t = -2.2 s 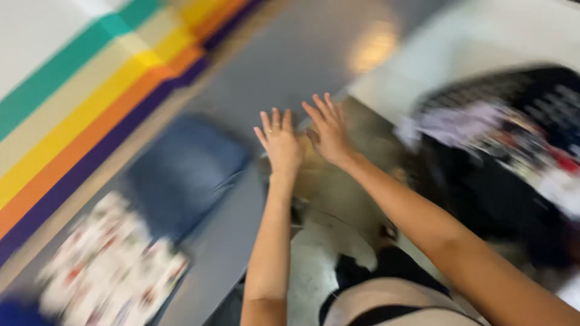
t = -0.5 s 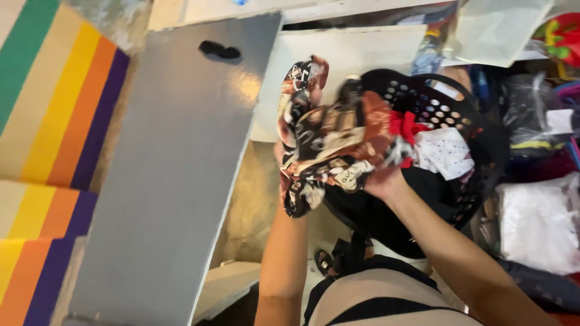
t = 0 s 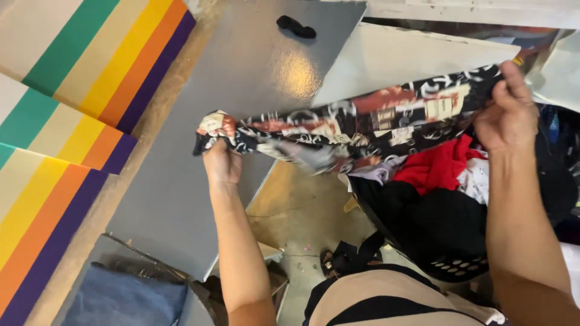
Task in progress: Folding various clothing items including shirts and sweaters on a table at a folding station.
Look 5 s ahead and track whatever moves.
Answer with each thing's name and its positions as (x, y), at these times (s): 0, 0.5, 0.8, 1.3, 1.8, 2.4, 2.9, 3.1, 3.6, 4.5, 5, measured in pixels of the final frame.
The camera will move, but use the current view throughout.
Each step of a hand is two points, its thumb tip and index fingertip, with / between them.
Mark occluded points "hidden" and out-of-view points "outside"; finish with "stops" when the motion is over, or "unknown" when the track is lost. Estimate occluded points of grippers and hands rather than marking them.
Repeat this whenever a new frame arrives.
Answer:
black and brown patterned top: (353, 127) (346, 114) (277, 126) (233, 128) (218, 124) (187, 135) (174, 102) (172, 94) outside (167, 40) outside
left hand: (233, 139)/(223, 123) (209, 108)/(203, 96) (109, 139)/(111, 135) (175, 146)/(169, 141) (187, 135)/(176, 129) (133, 175)/(122, 174) (112, 148)/(110, 140) (110, 143)/(106, 143) outside (82, 104)/(73, 101) outside
right hand: (495, 84)/(507, 66) (501, 32)/outside (385, 1)/outside (266, 75)/(266, 66) (293, 55)/(295, 46) (239, 183)/(245, 178) (248, 8)/(249, 11) (247, 33)/(240, 20) outside outside outside

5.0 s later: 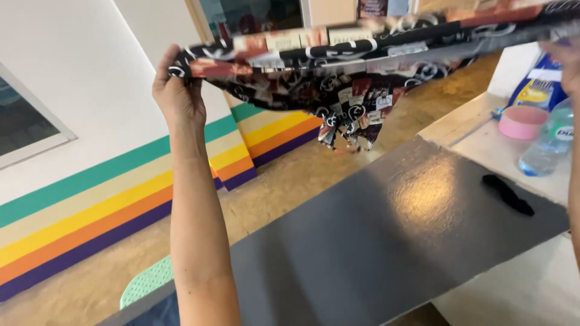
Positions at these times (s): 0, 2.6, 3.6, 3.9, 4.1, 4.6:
black and brown patterned top: (353, 72) (311, 168) (315, 95) (348, 133) (356, 157) (323, 163)
left hand: (190, 75)/(173, 48) (204, 142)/(221, 142) (167, 111)/(159, 106) (285, 95)/(286, 89) (312, 101)/(300, 92) (266, 135)/(245, 128)
right hand: (538, 38)/(549, 48) (354, 97)/(351, 104) (441, 48)/(444, 38) unknown

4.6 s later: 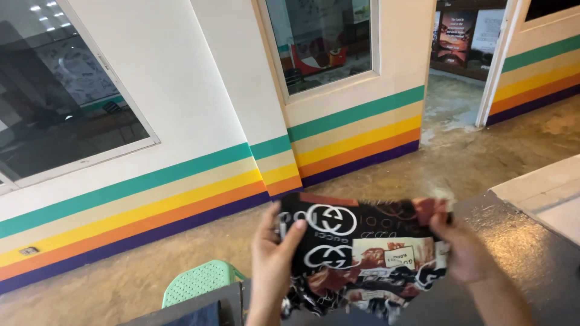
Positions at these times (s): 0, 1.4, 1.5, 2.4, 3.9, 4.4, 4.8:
black and brown patterned top: (362, 254) (366, 274) (368, 278) (298, 322) outside hidden hidden
left hand: (302, 221)/(284, 199) (320, 270)/(312, 271) (327, 286)/(312, 283) outside/(254, 321) outside outside outside
right hand: (432, 222)/(417, 216) (406, 262)/(411, 267) (410, 275)/(416, 269) (330, 292)/(330, 284) outside outside outside

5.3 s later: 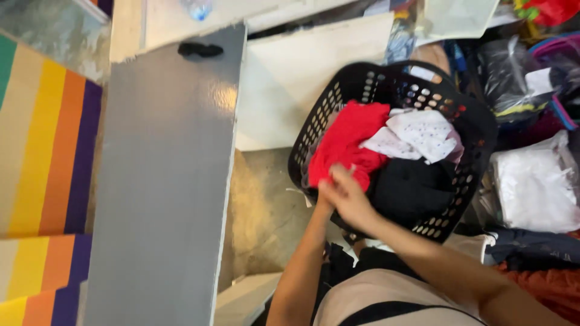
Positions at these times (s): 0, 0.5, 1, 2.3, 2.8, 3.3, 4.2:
red knit sweater: (349, 145) (245, 159) (280, 171) (275, 127) (45, 295) (139, 279) (139, 289)
left hand: (343, 171)/(341, 167) (253, 139)/(262, 130) (178, 111)/(183, 104) (18, 133)/(12, 133) outside (67, 298)/(34, 319) (93, 287)/(69, 296)
right hand: (331, 175)/(333, 172) (324, 175)/(341, 149) (351, 130)/(355, 107) outside unknown

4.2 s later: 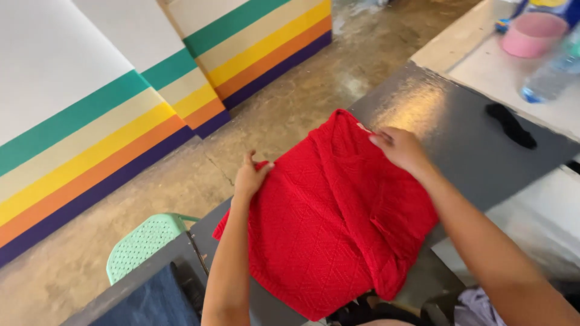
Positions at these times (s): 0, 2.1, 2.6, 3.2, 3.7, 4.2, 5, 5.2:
red knit sweater: (326, 217) (238, 59) (349, 170) (360, 190) (359, 187) stops
left hand: (270, 165)/(253, 153) (68, 84)/(77, 89) (247, 256)/(242, 247) (243, 281)/(229, 264) (268, 229)/(261, 220) (272, 212)/(264, 200) (359, 176)/(360, 154) (352, 185)/(367, 179)

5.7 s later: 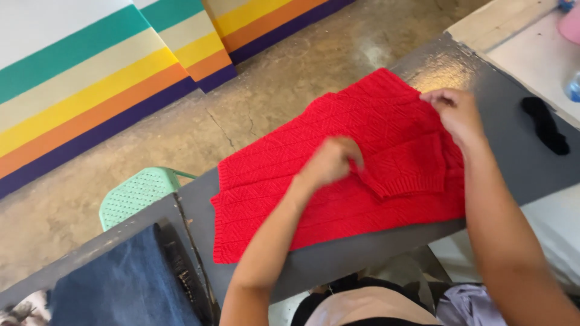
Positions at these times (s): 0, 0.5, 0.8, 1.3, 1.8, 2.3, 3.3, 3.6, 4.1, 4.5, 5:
red knit sweater: (344, 172) (351, 188) (340, 176) (351, 186) (357, 194) (341, 200) (336, 204) (366, 200) (381, 197) (378, 196) (361, 169)
left hand: (341, 164)/(358, 163) (296, 122)/(293, 132) (276, 128)/(268, 123) (234, 189)/(247, 175) (240, 233)/(248, 215) (394, 165)/(367, 142) (217, 215)/(208, 205) (291, 176)/(260, 158) (300, 184)/(283, 179) (338, 192)/(329, 186) (392, 234)/(412, 210)
right hand: (432, 102)/(422, 97) (386, 94)/(397, 92) (396, 85)/(407, 81) (445, 162)/(447, 153) (464, 183)/(464, 178) (444, 166)/(458, 165) (286, 235)/(286, 199) (413, 170)/(365, 166) (374, 179)/(387, 150) (421, 181)/(432, 155) (401, 164)/(392, 161)

